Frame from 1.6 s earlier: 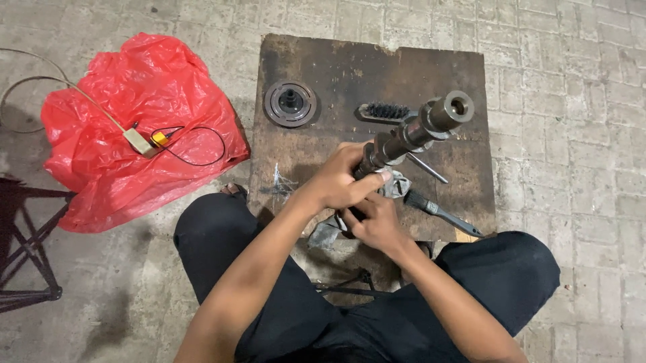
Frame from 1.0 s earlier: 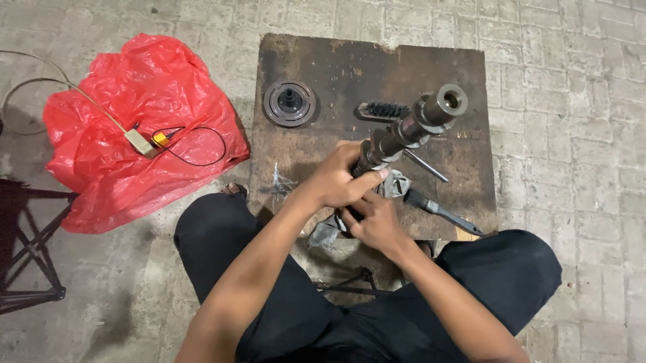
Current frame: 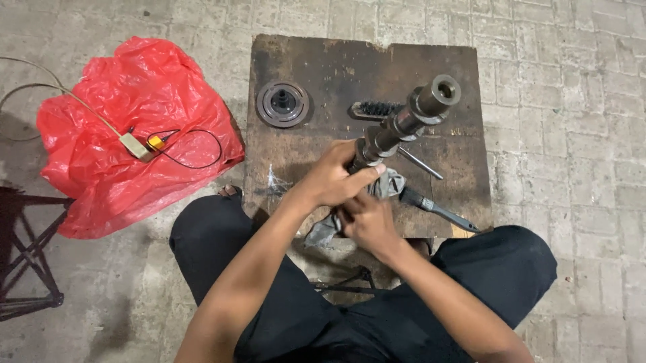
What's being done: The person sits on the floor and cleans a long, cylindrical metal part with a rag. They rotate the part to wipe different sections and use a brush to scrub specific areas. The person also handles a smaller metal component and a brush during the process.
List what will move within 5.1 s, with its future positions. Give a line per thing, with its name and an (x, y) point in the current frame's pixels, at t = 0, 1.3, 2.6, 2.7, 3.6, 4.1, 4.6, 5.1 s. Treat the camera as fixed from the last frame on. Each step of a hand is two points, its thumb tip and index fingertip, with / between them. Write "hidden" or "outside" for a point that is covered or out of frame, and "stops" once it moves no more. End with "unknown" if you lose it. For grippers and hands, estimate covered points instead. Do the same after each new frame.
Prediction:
metal camshaft: (383, 139) (357, 132) (357, 132) (355, 134) (351, 125) (349, 123) (356, 130) (357, 133)
left hand: (376, 170)/(377, 168) (371, 149)/(366, 145) (369, 149)/(360, 161) (370, 151)/(361, 158) (364, 143)/(354, 159) (361, 145)/(354, 154) (365, 149)/(355, 163) (371, 152)/(358, 164)
right hand: (336, 207)/(347, 210) (336, 213)/(338, 212) (342, 209)/(343, 202) (340, 213)/(338, 203) (364, 182)/(365, 180) (354, 188)/(357, 185) (347, 202)/(354, 198) (349, 199)/(348, 197)

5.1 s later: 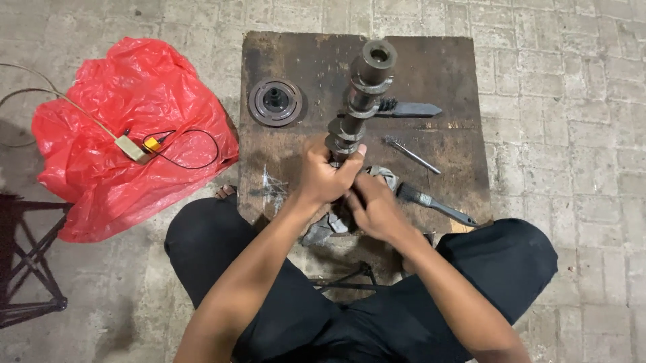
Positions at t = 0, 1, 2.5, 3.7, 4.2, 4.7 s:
metal camshaft: (349, 127) (345, 131) (354, 143) (366, 146) (365, 146) (360, 136)
dark sandpaper piece: (352, 200) (365, 189) hidden hidden hidden (370, 195)
left hand: (364, 145)/(351, 158) (377, 152)/(361, 152) (373, 159)/(371, 164) (372, 171)/(372, 170) (372, 164)/(372, 165) (373, 155)/(365, 159)
right hand: (346, 193)/(345, 191) (345, 186)/(356, 190) (339, 200)/(343, 195) (336, 210)/(341, 207) (338, 208)/(341, 204) (361, 185)/(358, 178)

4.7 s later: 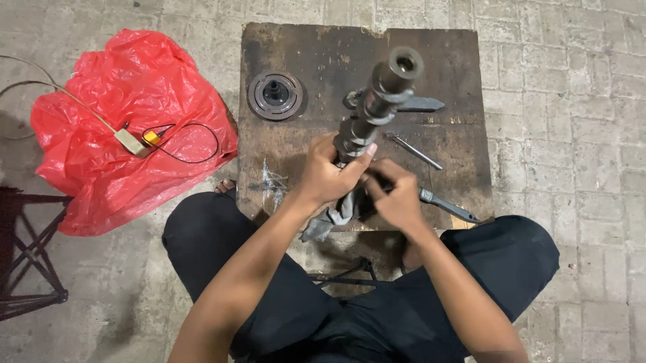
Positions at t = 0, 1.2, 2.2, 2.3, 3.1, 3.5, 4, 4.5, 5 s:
dark sandpaper piece: (371, 190) (388, 157) (368, 201) (359, 208) (376, 200) (372, 187) (374, 170) (352, 197) (348, 204)
left hand: (373, 149)/(365, 153) (394, 171)/(384, 141) (381, 161)/(360, 149) (383, 160)/(362, 151) (379, 162)/(360, 155) (379, 156)/(362, 151) (367, 148)/(360, 153) (371, 148)/(362, 156) (368, 145)/(354, 161)
right hand: (362, 179)/(359, 172) (398, 131)/(383, 134) (367, 234)/(374, 203) (369, 239)/(368, 211) (370, 236)/(371, 208) (371, 169)/(360, 172) (359, 157)/(365, 162) (335, 187)/(338, 187) (338, 204)/(338, 203)

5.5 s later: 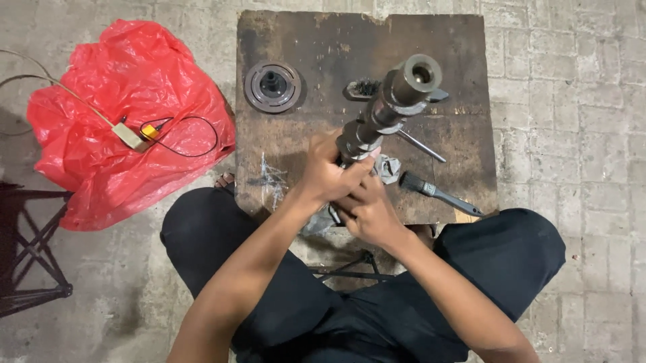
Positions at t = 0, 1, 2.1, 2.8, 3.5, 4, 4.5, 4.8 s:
metal camshaft: (365, 132) (363, 128) (304, 101) (279, 94) (281, 89) (272, 93) (279, 94) (281, 93)
dark sandpaper piece: (342, 208) (348, 205) (338, 194) (336, 196) (348, 186) (341, 183) stops
left hand: (374, 152)/(368, 151) (373, 146)/(364, 152) (330, 105)/(334, 135) (298, 84)/(305, 108) (305, 90)/(310, 111) (295, 88)/(304, 110) (302, 95)/(314, 120) (307, 95)/(318, 121)
right hand: (333, 204)/(334, 205) (336, 193)/(341, 191) (335, 198)/(330, 187) (336, 192)/(333, 191) (340, 191)/(341, 186) (334, 190)/(342, 175) (333, 192)/(341, 166) (331, 193)/(341, 160)

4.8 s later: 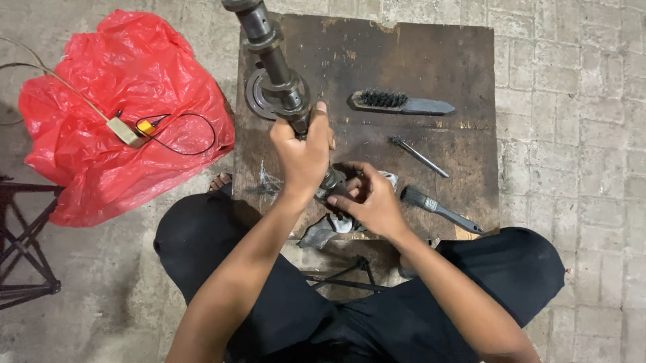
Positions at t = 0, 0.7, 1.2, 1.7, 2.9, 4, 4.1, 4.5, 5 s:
metal camshaft: (292, 103) (292, 104) (291, 104) (298, 109) (347, 123) (349, 123) (352, 127) (353, 136) (356, 127)
left hand: (318, 106)/(329, 134) (318, 106)/(330, 134) (315, 104)/(326, 138) (322, 108)/(332, 139) (363, 144)/(350, 161) (360, 155)/(344, 167) (359, 158)/(343, 166) (356, 166)/(338, 173) (362, 161)/(345, 169)
right hand: (334, 201)/(345, 167) (341, 188)/(343, 166) (337, 197)/(345, 163) (342, 195)/(343, 171) (341, 207)/(340, 194) (332, 209)/(326, 199) (333, 214)/(329, 202) (332, 205)/(331, 196) (335, 197)/(333, 192)

